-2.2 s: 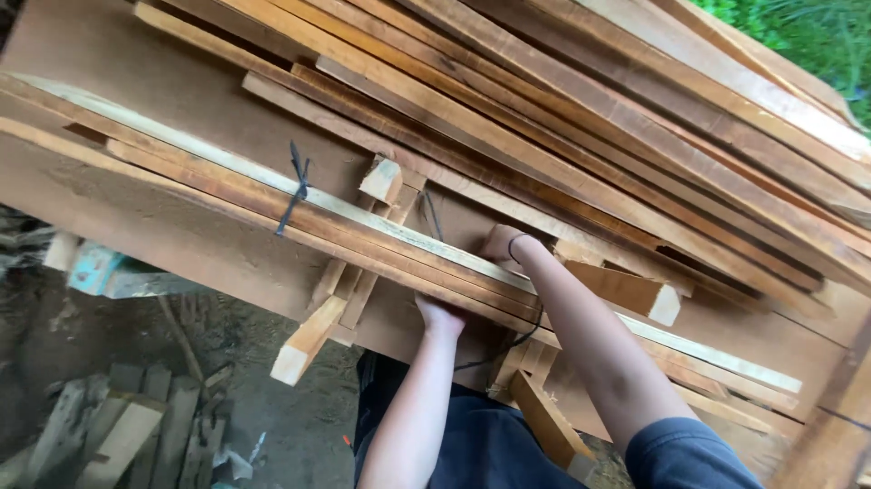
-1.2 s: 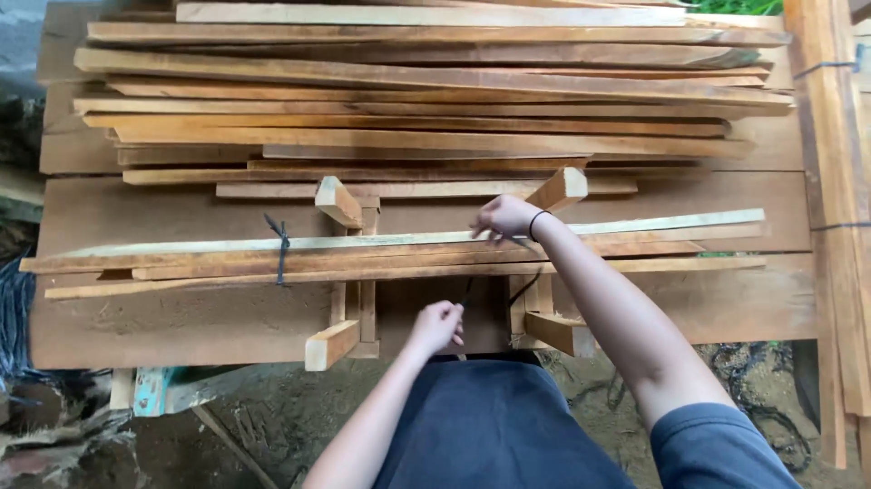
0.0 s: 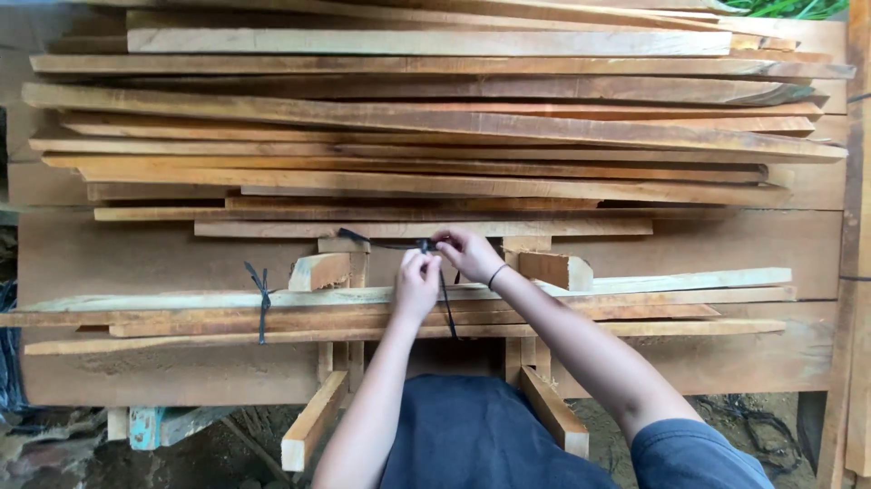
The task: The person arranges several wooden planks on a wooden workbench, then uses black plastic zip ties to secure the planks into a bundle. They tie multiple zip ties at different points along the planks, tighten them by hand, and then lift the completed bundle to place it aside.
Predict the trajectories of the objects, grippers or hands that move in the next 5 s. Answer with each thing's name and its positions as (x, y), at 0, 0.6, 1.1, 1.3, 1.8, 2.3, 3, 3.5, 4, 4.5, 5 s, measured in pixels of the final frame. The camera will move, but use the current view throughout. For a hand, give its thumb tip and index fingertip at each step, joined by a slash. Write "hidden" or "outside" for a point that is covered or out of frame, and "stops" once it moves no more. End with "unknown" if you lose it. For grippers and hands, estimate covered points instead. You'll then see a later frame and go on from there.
black plastic tie: (441, 274) (431, 281) (442, 276) (448, 277) (432, 280) (446, 274) (445, 268) (446, 271) (450, 280) (456, 285) (458, 284)
left hand: (439, 260)/(433, 271) (425, 252)/(418, 262) (397, 250)/(384, 240) (427, 280)/(425, 274) (432, 262)/(434, 270) (440, 275)/(441, 273) (444, 261)/(442, 259) (443, 260)/(439, 260) (448, 272)/(447, 289) (456, 332)/(449, 349) (462, 263)/(466, 284)
right hand: (440, 247)/(435, 240) (434, 294)/(436, 287) (440, 273)/(443, 280) (445, 258)/(447, 265) (450, 271)/(439, 270) (445, 258)/(448, 265) (448, 257)/(445, 248) (451, 271)/(445, 273) (450, 249)/(446, 260) (456, 250)/(460, 260) (460, 253)/(463, 261)

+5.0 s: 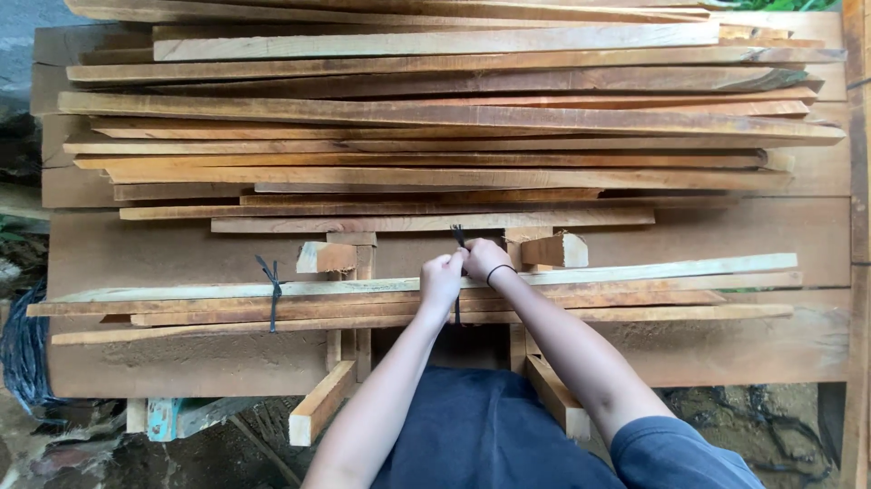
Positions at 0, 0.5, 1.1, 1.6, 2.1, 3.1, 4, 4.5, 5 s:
black plastic tie: (457, 280) (465, 279) (459, 280) (456, 281) (454, 284) (465, 283) (473, 281) (474, 288) (483, 305)
left hand: (459, 256)/(464, 277) (458, 314)/(446, 343) (461, 317)/(446, 343) (461, 316)/(454, 344) (435, 239)/(421, 259) (431, 275)/(432, 275) (444, 265)/(446, 266) (446, 267)/(447, 269) (441, 256)/(437, 259)
right hand: (460, 250)/(464, 259) (454, 252)/(457, 254) (451, 273)/(459, 281) (451, 258)/(453, 267) (447, 257)/(454, 262) (448, 258)/(449, 263) (455, 267)/(455, 265) (458, 268)/(458, 266) (481, 291)/(491, 291)

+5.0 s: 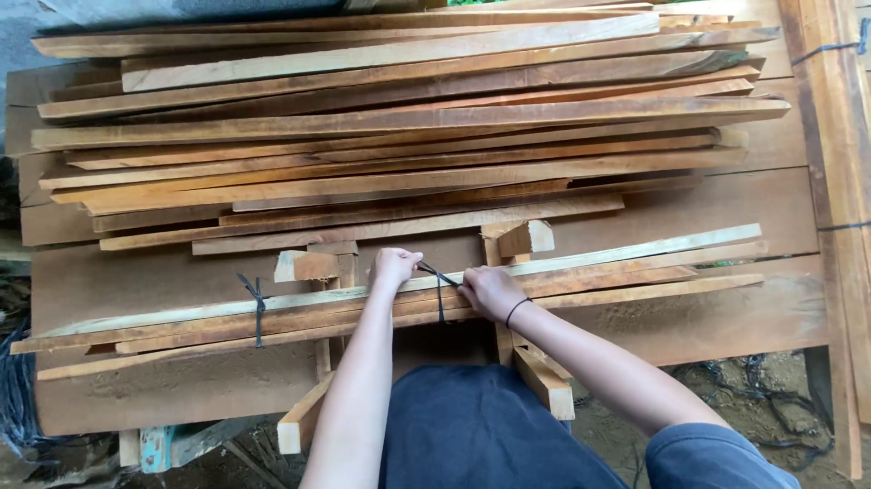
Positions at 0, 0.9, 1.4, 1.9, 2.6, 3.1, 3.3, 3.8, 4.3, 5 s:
bundle of wooden planks: (403, 302) (402, 330) (423, 394) (413, 386) (393, 387) (408, 387) (396, 361) (398, 341) (399, 323) (399, 334)
black plastic tie: (440, 277) outside stops
left hand: (421, 260)/(418, 263) (396, 286)/(393, 288) (411, 339)/(405, 344) (410, 337)/(405, 339) (407, 353)/(410, 348) (374, 350)/(406, 349) (386, 321)/(406, 325) (418, 318)/(421, 333) (400, 276)/(390, 288) (397, 293)/(393, 288)
right hand: (463, 291)/(473, 289) (439, 294)/(466, 289) (430, 327)/(452, 328) (438, 333)/(450, 333) (423, 338)/(448, 338) (412, 357)/(433, 329) (424, 327)/(413, 303) (411, 292)/(435, 283) (431, 274)/(456, 284) (441, 279)/(453, 285)

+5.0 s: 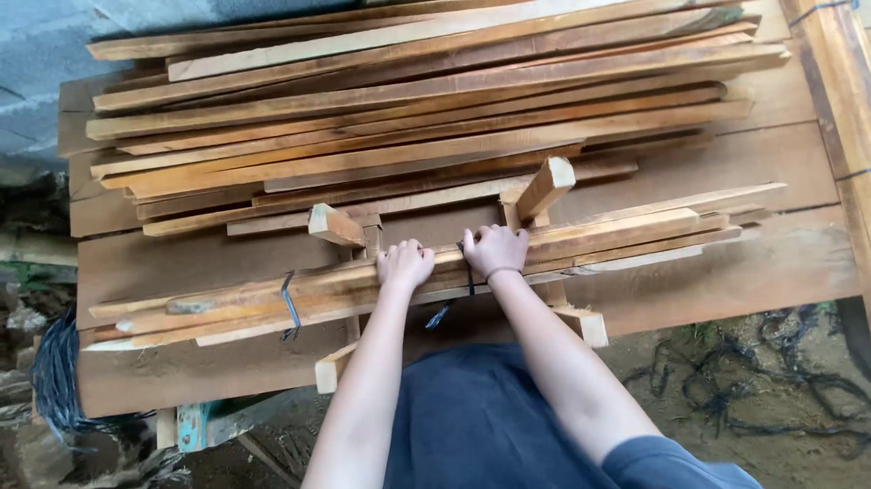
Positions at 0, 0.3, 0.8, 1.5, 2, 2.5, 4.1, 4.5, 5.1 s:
bundle of wooden planks: (433, 273) (436, 299) (428, 308) (427, 285) (428, 263) (422, 265) (395, 266) (414, 245) (679, 178)
left hand: (424, 252)/(419, 253) (431, 289)/(424, 286) (410, 311)/(420, 309) (392, 287)/(420, 291) (412, 274)/(415, 283) (370, 283)/(402, 287) (281, 268)/(320, 256) (306, 217)/(356, 204) unknown
right hand: (467, 233)/(478, 243) (468, 274)/(478, 272) (437, 269)/(458, 262) (429, 315)/(443, 258) (441, 293)/(450, 237) (437, 260)/(451, 226) (453, 212)/(473, 223) (556, 149)/(507, 188) (812, 162)/(756, 202)

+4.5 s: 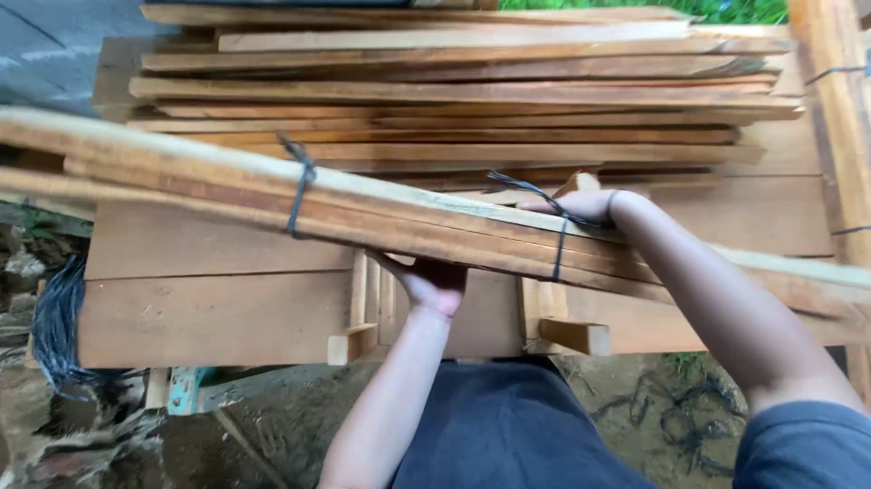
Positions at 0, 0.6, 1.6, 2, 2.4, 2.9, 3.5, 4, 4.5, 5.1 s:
bundle of wooden planks: (442, 228) (651, 199) (784, 233) (751, 211) (750, 188) (756, 178) (755, 180) (760, 167) (759, 169) (799, 162)
right hand: (583, 157)/(532, 189) (819, 197)/(763, 231) outside/(870, 299) (830, 259)/(806, 280) (855, 226)/(824, 249) (804, 261)/(853, 221) (805, 261)/(856, 227) (786, 283)/(840, 252) (808, 282)/(848, 254) (845, 247)/outside

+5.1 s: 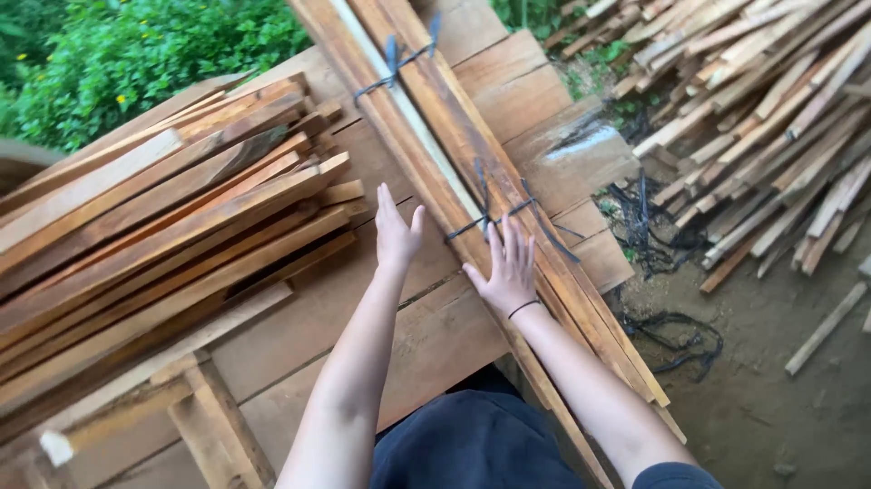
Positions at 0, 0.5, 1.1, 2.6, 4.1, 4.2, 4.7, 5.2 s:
bundle of wooden planks: (429, 166) (454, 136) stops
long brown wooden plank: (102, 278) (102, 278) (102, 278) (102, 278) (145, 285) (127, 305) (173, 381) (228, 347)
left hand: (421, 211)/(382, 186) (252, 271)/(184, 253) outside outside outside outside outside (122, 431)/(126, 420)
right hand: (464, 268)/(490, 224) (317, 300)/(319, 247) (49, 465)/outside (40, 409)/(56, 388) (50, 343)/(62, 311) outside/(14, 352) outside/(85, 460) (175, 406)/(170, 393)

